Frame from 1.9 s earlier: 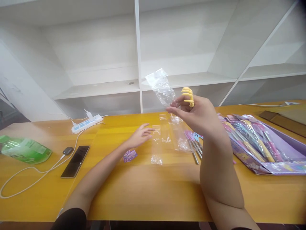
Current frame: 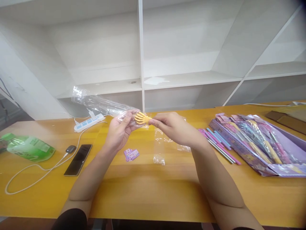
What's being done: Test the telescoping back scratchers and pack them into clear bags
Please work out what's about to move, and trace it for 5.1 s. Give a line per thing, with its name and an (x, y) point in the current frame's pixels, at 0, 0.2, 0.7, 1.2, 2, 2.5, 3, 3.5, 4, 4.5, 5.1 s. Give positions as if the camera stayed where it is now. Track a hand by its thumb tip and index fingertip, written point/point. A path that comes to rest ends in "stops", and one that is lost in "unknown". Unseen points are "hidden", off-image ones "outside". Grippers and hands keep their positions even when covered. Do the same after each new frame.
yellow hand-shaped back scratcher: (147, 119) (149, 119) (152, 122) (154, 120) (153, 122) (148, 112) (133, 112) (125, 112) (119, 110) (123, 106) (119, 106)
clear plastic bag: (108, 107) (110, 107) (114, 108) (106, 108) (108, 110) (101, 106) (98, 104) (110, 105) (114, 105) (123, 106) (116, 102)
left hand: (134, 112)/(138, 112) (129, 110)/(136, 113) (133, 113)/(142, 115) (137, 116)/(136, 115) (146, 123)/(143, 119) (131, 111)/(127, 109) (135, 115)/(134, 112) (142, 119)/(139, 116) (144, 121)/(142, 116) (150, 129)/(148, 128) (140, 120)/(144, 123)
right hand: (147, 119)/(158, 131) (150, 120)/(163, 130) (151, 122)/(168, 130) (155, 119)/(168, 130) (153, 121)/(169, 132) (164, 118)/(168, 122) (155, 120)/(157, 128) (143, 124)/(153, 125) (148, 123)/(146, 125) (147, 125)/(146, 129) (148, 147)/(143, 130)

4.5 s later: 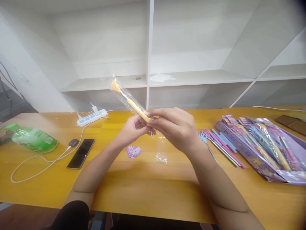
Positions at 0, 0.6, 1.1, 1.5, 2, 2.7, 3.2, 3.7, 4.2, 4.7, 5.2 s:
yellow hand-shaped back scratcher: (130, 102) (126, 101) (132, 103) (136, 104) (135, 105) (129, 111) (127, 115) (127, 115) (126, 116) (128, 112) (142, 110)
clear plastic bag: (129, 101) (123, 96) (129, 100) (133, 99) (131, 98) (121, 105) (117, 108) (117, 109) (115, 108) (117, 103) (137, 101)
left hand: (157, 127)/(155, 125) (147, 117)/(150, 119) (152, 121)/(153, 124) (156, 124)/(152, 129) (152, 120)/(153, 126) (155, 128)/(152, 136) (155, 131)/(154, 139) (157, 132)/(157, 139) (154, 131)/(152, 137) (152, 131)/(151, 137) (150, 133)/(151, 130)
right hand: (154, 122)/(152, 126) (154, 145)/(150, 127) (158, 126)/(155, 130) (158, 122)/(160, 124) (155, 121)/(155, 116) (152, 116)/(158, 122) (147, 124)/(155, 132) (149, 119)/(156, 131) (149, 119)/(153, 134) (152, 120)/(157, 131) (157, 132)/(161, 138)

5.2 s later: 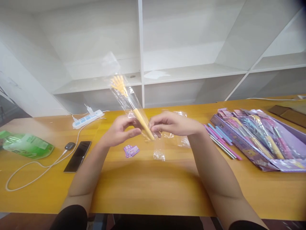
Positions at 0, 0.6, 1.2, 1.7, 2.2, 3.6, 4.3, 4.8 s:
yellow hand-shaped back scratcher: (134, 110) (136, 136) (138, 144) (139, 145) (137, 144) (140, 142) (139, 146) (137, 145)
clear plastic bag: (129, 100) (135, 129) (138, 136) (138, 137) (136, 137) (140, 138) (138, 141) (137, 140)
purple label card: hidden hidden hidden hidden (137, 124) (138, 129) (136, 127) (133, 130)
left hand: (143, 132)/(144, 129) (133, 112)/(130, 112) (139, 118)/(137, 121) (138, 118)/(137, 123) (136, 113)/(137, 121) (137, 115)/(137, 114) (136, 119)/(137, 112) (135, 118)/(134, 110)
right hand: (150, 131)/(154, 137) (146, 152)/(143, 153) (138, 150)/(136, 147) unknown

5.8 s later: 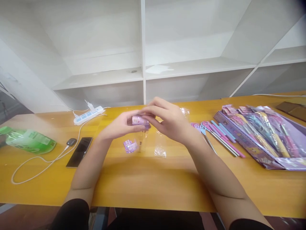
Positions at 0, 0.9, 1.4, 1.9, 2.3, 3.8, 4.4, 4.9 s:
yellow hand-shaped back scratcher: (141, 141) (143, 138) (145, 138) (144, 138) (143, 139) (143, 132) (299, 90) (265, 132)
clear plastic bag: (141, 136) (142, 134) (145, 134) (144, 134) (143, 135) (143, 129) (302, 83) (264, 130)
purple label card: (140, 121) (141, 117) (142, 117) (143, 115) (143, 117) (139, 115) outside (242, 109)
left hand: (148, 128)/(150, 121) (149, 124)/(145, 126) (145, 117)/(148, 123) (147, 117)/(146, 125) (147, 119)/(150, 124) (137, 118)/(145, 112) (131, 112)/(128, 105) (133, 115)/(134, 111)
right hand: (146, 115)/(139, 116) (146, 125)/(142, 121) (149, 125)/(147, 126) (141, 121)/(153, 119) (140, 123)/(150, 128) unknown

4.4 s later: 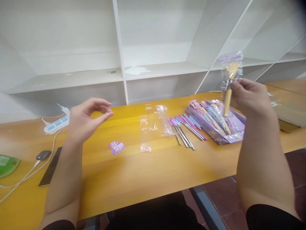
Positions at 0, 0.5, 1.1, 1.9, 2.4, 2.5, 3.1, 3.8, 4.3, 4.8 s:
yellow hand-shaped back scratcher: (229, 88) (217, 119) (217, 119) (217, 119) hidden hidden hidden hidden hidden hidden
clear plastic bag: (230, 83) (216, 117) (216, 117) (216, 117) hidden hidden hidden hidden hidden hidden
purple label card: (230, 57) (202, 104) (202, 104) (202, 104) hidden hidden hidden hidden hidden hidden
blue back scratcher head with metal shaft: (185, 135) (185, 135) (182, 136) (193, 119) (183, 104) (180, 97) (162, 85) (198, 81) (188, 86) (180, 91)
blue scratcher handle: (190, 120) (190, 120) (190, 120) (186, 117) (184, 115) (176, 109) (128, 116) (125, 117) (120, 114) (117, 110)
left hand: (114, 113)/(110, 107) (116, 116)/(117, 112) (119, 124)/(122, 119) (116, 125)/(122, 121) (118, 124)/(123, 120) (123, 124)/(127, 119) (132, 119)/(132, 124) (125, 120)/(132, 115) (120, 118)/(127, 105) (113, 115)/(121, 106)
right hand: (225, 85)/(219, 86) (203, 116)/(202, 116) (181, 132)/(187, 138) (189, 117)/(190, 116) (180, 107)/(184, 109) (174, 105)/(178, 107) (150, 92)/(145, 104) (192, 78)/(175, 91) (181, 86)/(169, 95) (171, 93)/(158, 101)

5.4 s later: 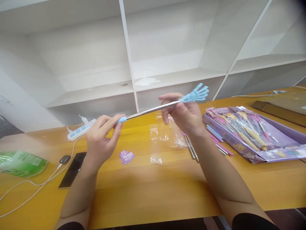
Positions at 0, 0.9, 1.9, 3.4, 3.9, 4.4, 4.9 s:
blue back scratcher head with metal shaft: (168, 105) (150, 120) (150, 126) (148, 125) (143, 124) (141, 124) (141, 113)
blue scratcher handle: (120, 121) (116, 134) (128, 133) (122, 131) (129, 127) hidden hidden
left hand: (120, 123)/(125, 117) (110, 131)/(119, 133) (122, 129)/(127, 135) (129, 133)/(129, 128) (130, 129)/(129, 128) (130, 126)/(129, 127) (110, 117)/(110, 117)
right hand: (179, 100)/(161, 99) (162, 103)/(172, 115) (156, 111)/(165, 122) (148, 130)/(154, 127) (145, 125)/(143, 126) (144, 123)/(146, 127) (158, 111)/(158, 112)

